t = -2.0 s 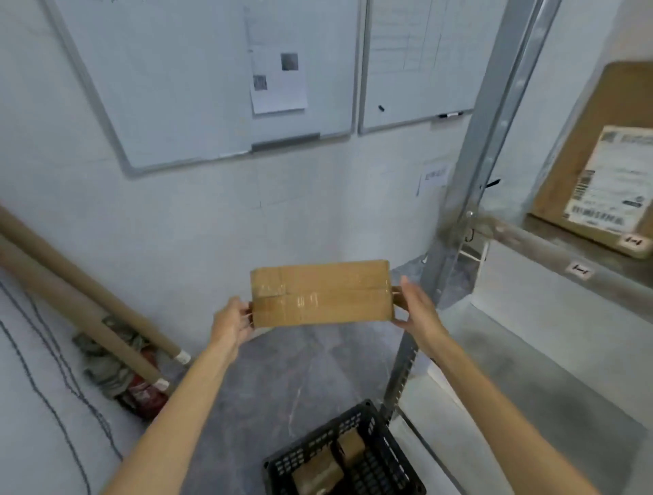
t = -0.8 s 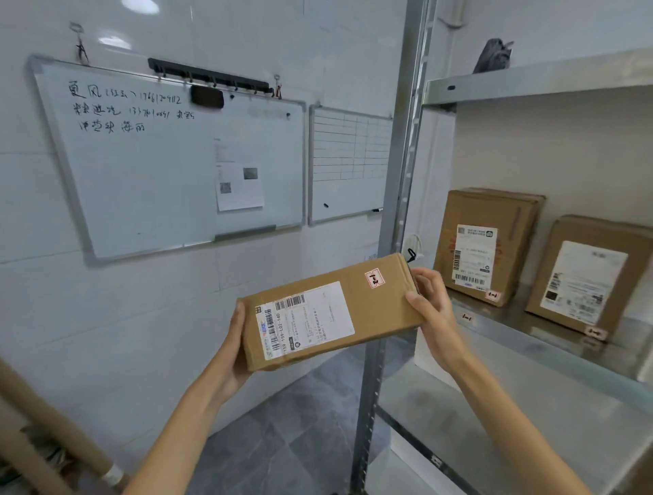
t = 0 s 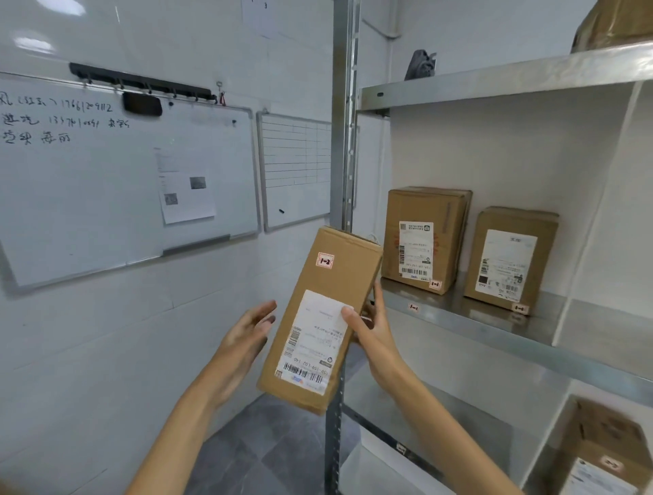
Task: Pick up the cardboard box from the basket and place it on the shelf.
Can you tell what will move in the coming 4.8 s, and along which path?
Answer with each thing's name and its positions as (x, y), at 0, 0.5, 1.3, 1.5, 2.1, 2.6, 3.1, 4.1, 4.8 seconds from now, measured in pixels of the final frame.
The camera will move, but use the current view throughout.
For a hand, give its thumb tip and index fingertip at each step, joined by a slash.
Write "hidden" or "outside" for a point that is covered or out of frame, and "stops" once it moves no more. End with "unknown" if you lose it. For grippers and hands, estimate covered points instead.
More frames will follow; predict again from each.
long cardboard box with white label: (321, 318) (366, 326) outside outside outside outside (641, 281) (621, 285) (621, 285)
left hand: (278, 326)/(280, 306) (340, 310)/(342, 290) outside outside outside outside outside outside outside
right hand: (335, 309)/(371, 273) (382, 313)/(413, 277) outside outside outside outside outside outside outside

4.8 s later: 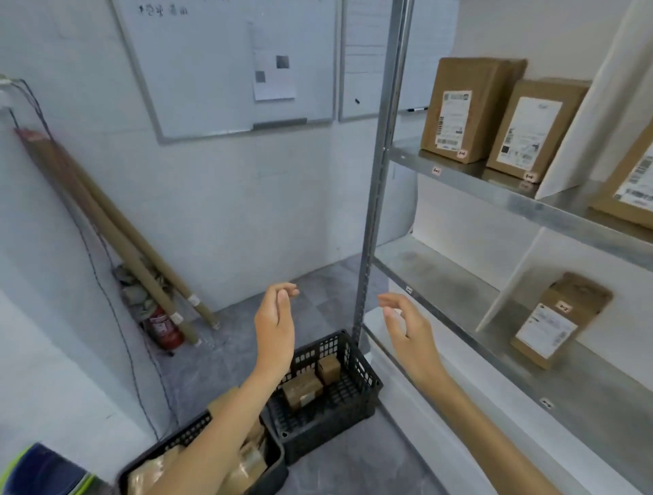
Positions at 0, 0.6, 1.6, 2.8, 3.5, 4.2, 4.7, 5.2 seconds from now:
small cardboard box with blue-and-white label: (329, 368) (329, 368) (329, 368) (315, 293) (304, 153) (331, 134) (375, 137) (448, 151)
left hand: (283, 291)/(300, 290) (268, 278)/(279, 282) (296, 333)/(300, 335) (299, 284)/(303, 286) (280, 138)/(282, 128) (310, 131)/(307, 125) (361, 128)/(365, 127) (422, 142)/(428, 132)
right hand: (385, 307)/(376, 298) (338, 283)/(331, 283) (329, 335)/(332, 333) (325, 279)/(330, 282) (319, 143)/(327, 135) (344, 130)/(352, 128) (385, 133)/(398, 118) (453, 143)/(465, 132)

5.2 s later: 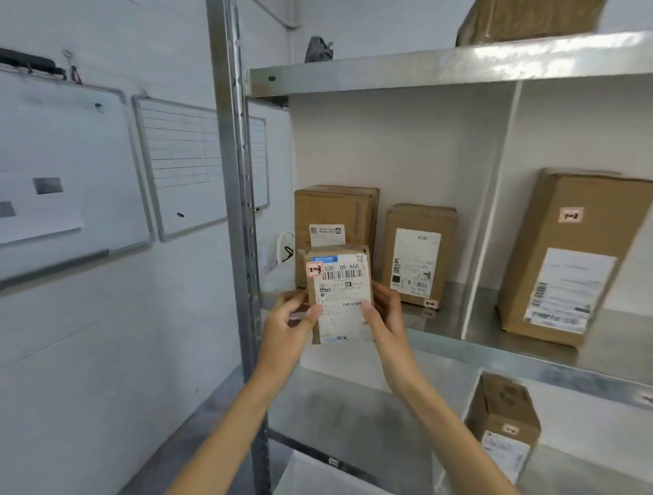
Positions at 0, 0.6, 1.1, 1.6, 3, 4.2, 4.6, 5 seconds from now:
small cardboard box with blue-and-white label: (340, 295) (647, 423) hidden hidden outside outside outside outside
left hand: (318, 305)/(320, 289) (601, 418)/(591, 384) unknown
right hand: (361, 302)/(368, 283) outside unknown

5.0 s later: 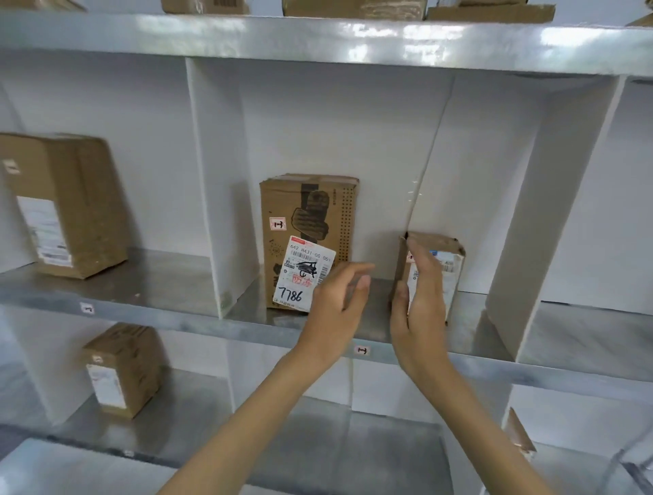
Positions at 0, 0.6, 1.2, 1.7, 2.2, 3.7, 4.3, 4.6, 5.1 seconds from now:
left hand: (366, 275)/(377, 265) outside outside outside outside outside outside outside outside
right hand: (402, 281)/(410, 239) outside outside outside outside outside outside outside outside

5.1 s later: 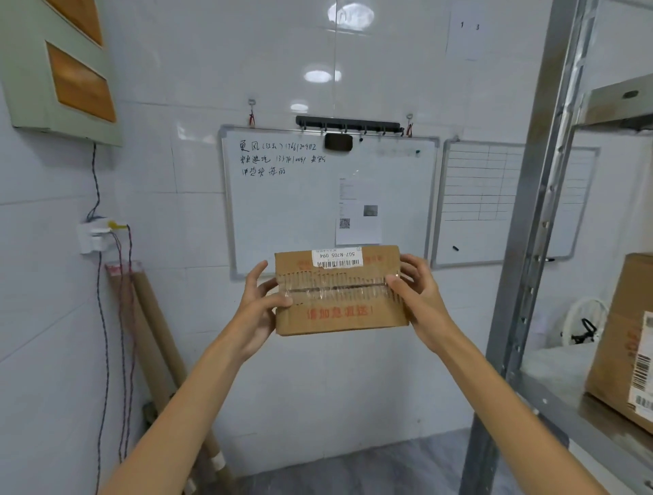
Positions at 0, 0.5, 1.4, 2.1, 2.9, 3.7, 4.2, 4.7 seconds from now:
taped cardboard box with red print: (340, 290) (349, 302) (368, 301) (390, 334) outside hidden hidden hidden
left hand: (294, 303)/(276, 260) (293, 293)/(295, 270) (321, 326)/(308, 269) (335, 346)/(326, 305) outside unknown
right hand: (384, 274)/(391, 258) (415, 279)/(402, 272) (417, 298)/(430, 281) (446, 339)/(463, 314) outside unknown

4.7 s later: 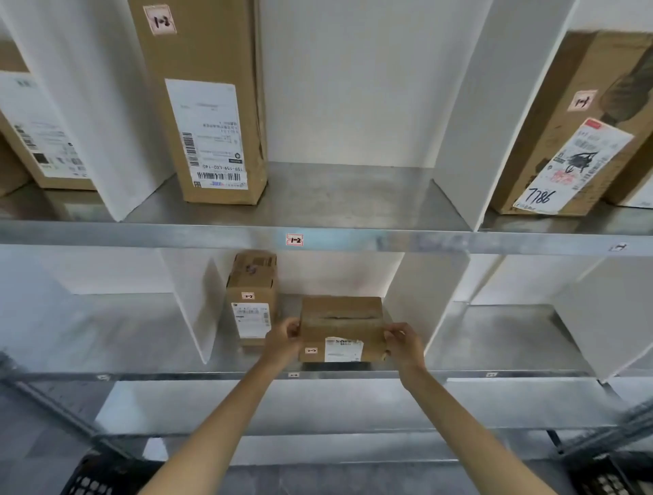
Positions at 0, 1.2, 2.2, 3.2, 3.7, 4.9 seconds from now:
taped cardboard box with red print: (342, 330) (347, 308) (349, 318) hidden hidden hidden
left hand: (312, 336)/(306, 323) (312, 330)/(308, 320) (241, 381)/(259, 363) unknown
right hand: (388, 338)/(385, 332) (385, 323)/(384, 325) (326, 372)/(324, 376) outside outside outside

